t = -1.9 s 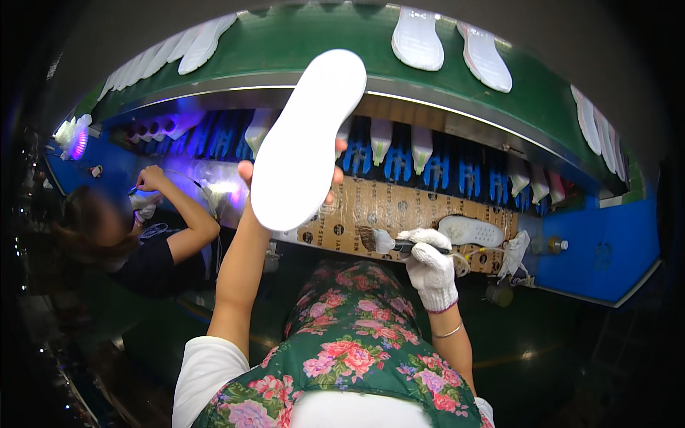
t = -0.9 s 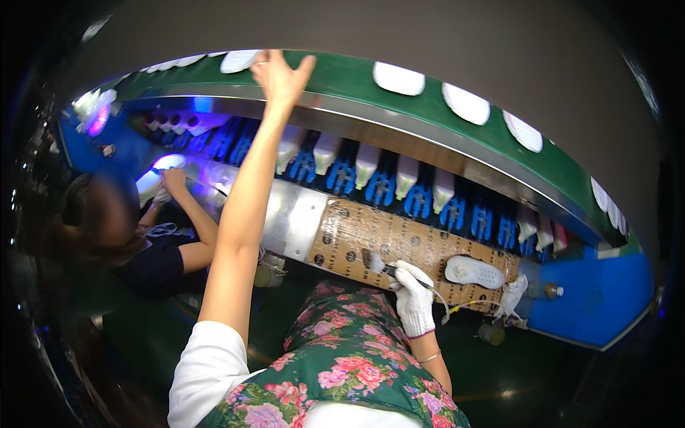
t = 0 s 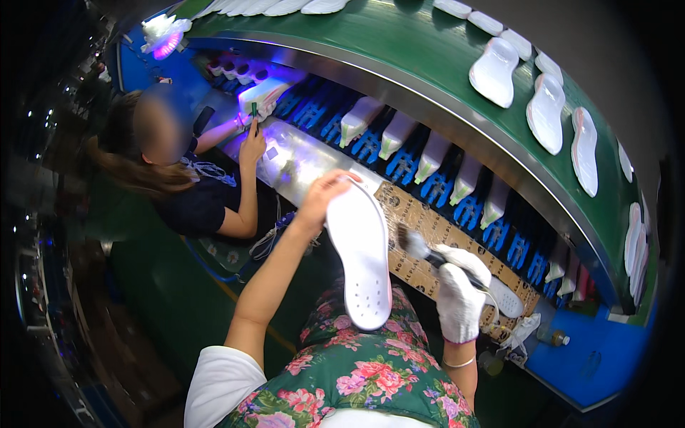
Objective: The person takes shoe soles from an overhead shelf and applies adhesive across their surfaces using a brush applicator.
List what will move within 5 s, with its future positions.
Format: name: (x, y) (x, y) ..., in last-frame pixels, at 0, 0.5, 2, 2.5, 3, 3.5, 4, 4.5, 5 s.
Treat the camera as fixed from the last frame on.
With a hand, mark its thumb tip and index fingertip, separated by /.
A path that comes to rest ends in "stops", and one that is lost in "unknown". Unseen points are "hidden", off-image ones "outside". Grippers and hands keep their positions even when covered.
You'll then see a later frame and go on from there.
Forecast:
white shoe sole: (360, 253) (400, 264) (390, 224) (383, 193) (381, 188) (408, 197) (425, 225) (415, 239) (417, 231)
black-handled glue brush with feed tube: (437, 259) (437, 261) (417, 246) (381, 271) (394, 258) (383, 268) (382, 274) (392, 271) (406, 263)
left hand: (349, 184)/(359, 180) (374, 230)/(421, 258) (352, 191)/(406, 197) (340, 171)/(411, 207) (339, 159)/(410, 191) (374, 151)/(432, 191) (433, 187)/(442, 223) (453, 221)/(427, 231) (455, 216)/(432, 218)
right hand: (442, 269)/(444, 254) (434, 270)/(439, 260) (414, 267)/(416, 252) (376, 288)/(373, 275) (385, 273)/(388, 260) (373, 285)/(372, 272) (377, 295)/(371, 280) (390, 284)/(389, 273) (402, 275)/(405, 266)

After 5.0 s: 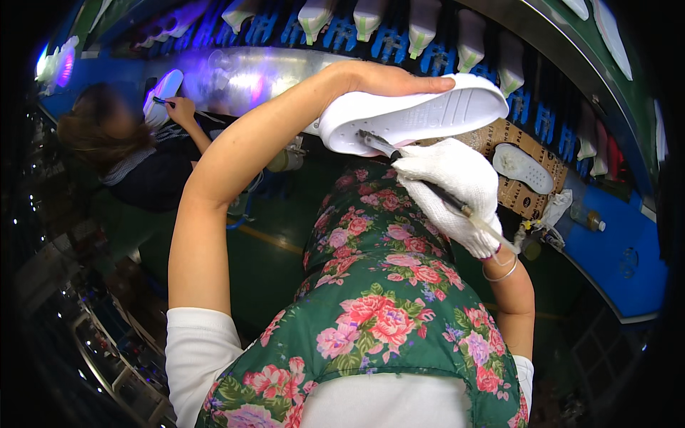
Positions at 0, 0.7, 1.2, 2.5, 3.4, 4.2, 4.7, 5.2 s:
white shoe sole: (413, 116) (404, 97) (397, 116) (418, 116) (405, 82) (401, 72) (437, 77) (479, 106)
black-handled glue brush with feed tube: (407, 165) (456, 128) (448, 142) (455, 123) (420, 151) (435, 159) (403, 204) (406, 206)
left hand: (459, 89)/(429, 95) (388, 38)/(442, 85) (404, 125)/(420, 128) (384, 113)/(439, 106) (361, 90)/(441, 86) (342, 69)/(440, 72) (364, 51)/(468, 77) (412, 56)/(485, 96)
right hand: (407, 181)/(406, 170) (469, 137)/(469, 119) (446, 153)/(447, 137) (454, 144)/(465, 124) (417, 174)/(420, 146) (432, 175)/(438, 158) (410, 219)/(410, 206) (409, 227)/(409, 212)

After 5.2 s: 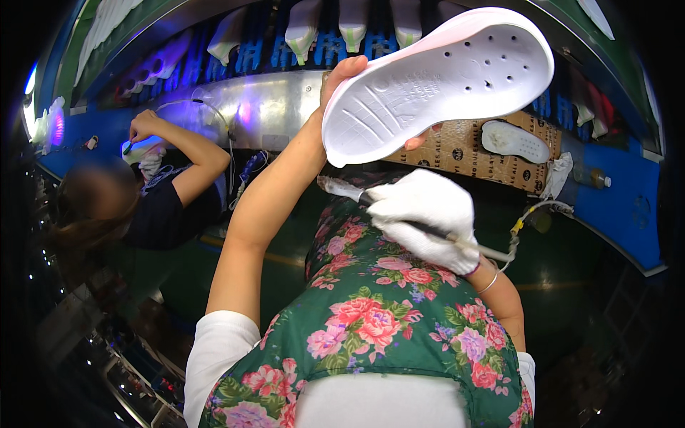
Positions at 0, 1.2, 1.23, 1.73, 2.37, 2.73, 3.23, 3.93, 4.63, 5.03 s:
white shoe sole: (433, 86) (392, 56) (387, 59) (380, 99) (344, 32) outside outside stops
white shoe sole: hidden hidden hidden outside outside outside outside outside (348, 182) (359, 154)
black-handled glue brush with feed tube: (375, 203) (376, 181) (379, 177) (417, 102) (367, 172) (432, 135) (407, 136) (408, 135) (358, 138) (376, 122)
left hand: (351, 54)/(437, 74) (322, 43)/(412, 50) (323, 46)/(408, 53) (332, 81)/(390, 75) (263, 35)/(364, 28) outside outside (154, 18)/(152, 15) (309, 105)/(338, 105) (308, 136)/(396, 145)
right hand: (383, 223)/(378, 209) (382, 187)/(378, 170) (388, 180)/(384, 161) (410, 121)/(403, 107) (389, 178)/(381, 158) (438, 143)/(436, 125) (414, 135)/(410, 124) (419, 135)/(416, 124) (378, 149)/(371, 127) (386, 140)/(388, 114)

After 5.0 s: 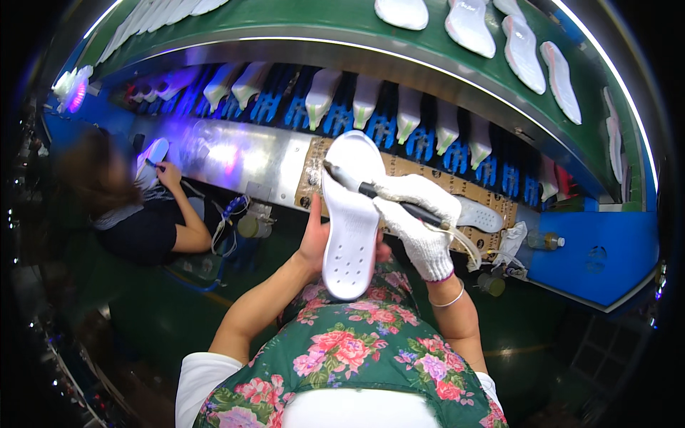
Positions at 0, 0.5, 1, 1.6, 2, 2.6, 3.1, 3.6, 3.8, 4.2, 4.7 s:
white shoe sole: (352, 215) (360, 202) (340, 189) (320, 166) (300, 145) (293, 140) (331, 146) (358, 172) (352, 187) (346, 188) (346, 179)
black-handled glue brush with feed tube: (375, 193) (368, 176) (344, 191) (328, 196) (315, 224) (313, 232) (321, 230) (327, 220) (317, 231) (327, 225) (326, 221)
left hand: (309, 193)/(379, 213) (325, 185)/(374, 181) (299, 170)/(356, 165) (269, 157)/(342, 148) (260, 147)/(340, 153) (249, 134)/(323, 134) (286, 117)/(355, 139) (352, 139)/(368, 164) (377, 159)/(368, 179) (383, 169)/(364, 178) (381, 162)/(358, 166)
right hand: (379, 206)/(384, 188) (369, 190)/(363, 181) (357, 198)/(356, 191) (337, 219)/(327, 204) (328, 229)/(318, 217) (322, 243)/(315, 237) (329, 246)/(321, 234) (332, 241)/(322, 229) (328, 245)/(318, 235) (334, 236)/(329, 224) (333, 233)/(327, 222)

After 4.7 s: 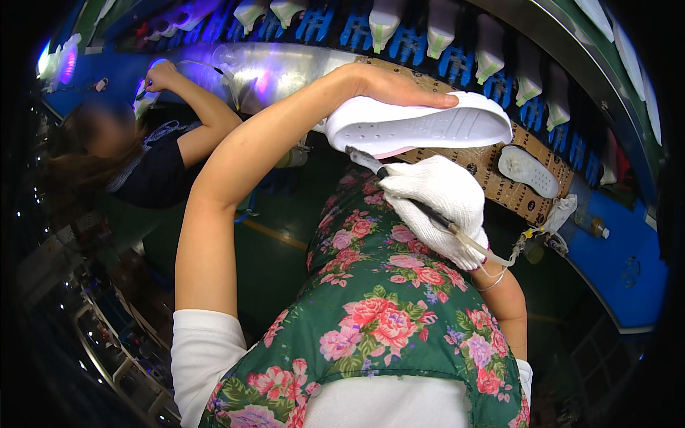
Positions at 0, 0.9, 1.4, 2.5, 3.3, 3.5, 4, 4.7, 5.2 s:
white shoe sole: (417, 124) (413, 116) (408, 111) (439, 117) (418, 91) (420, 84) (408, 77) (425, 65) (459, 82)
black-handled glue brush with feed tube: (391, 179) (456, 130) (451, 154) (462, 129) (449, 137) (425, 145) (440, 145) (412, 180) (425, 172)
left hand: (461, 109)/(426, 104) (408, 108)/(431, 112) (341, 104)/(409, 89) (394, 112)/(451, 115) (367, 90)/(440, 85) (376, 86)/(460, 96) (366, 76)/(446, 83) (357, 67)/(449, 78) (369, 53)/(469, 84)
right hand: (397, 194)/(392, 183) (461, 142)/(460, 125) (448, 172)/(457, 156) (464, 155)/(475, 137) (445, 161)/(454, 146) (435, 164)/(442, 148) (434, 170)/(440, 156) (415, 193)/(414, 183) (418, 195)/(422, 183)

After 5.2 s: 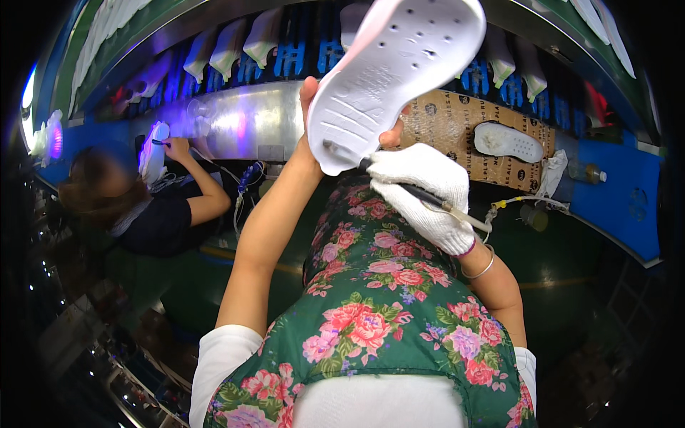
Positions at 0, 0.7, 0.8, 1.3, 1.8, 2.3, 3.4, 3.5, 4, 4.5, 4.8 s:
white shoe sole: (385, 75) (424, 101) (428, 104) (405, 77) (380, 103) (366, 71) outside outside outside stops
black-handled glue brush with feed tube: (376, 169) (356, 200) (370, 179) (373, 174) (428, 97) (366, 175) (455, 160) (453, 158) (438, 157) (421, 149) (405, 149)
left hand: (297, 78)/(397, 74) (319, 68)/(406, 87) (318, 66)/(408, 88) (312, 59)/(401, 69) (334, 87)/(393, 89) (289, 70)/(378, 64) outside outside outside outside outside
right hand: (377, 193)/(373, 179) (371, 216)/(357, 204) (373, 207)/(369, 194) (377, 189)/(371, 173) (427, 112)/(427, 97) (375, 188)/(370, 174) (470, 161)/(467, 149) (467, 158)/(464, 146) (450, 157)/(448, 146) (432, 149)/(430, 139) (415, 147)/(415, 137)

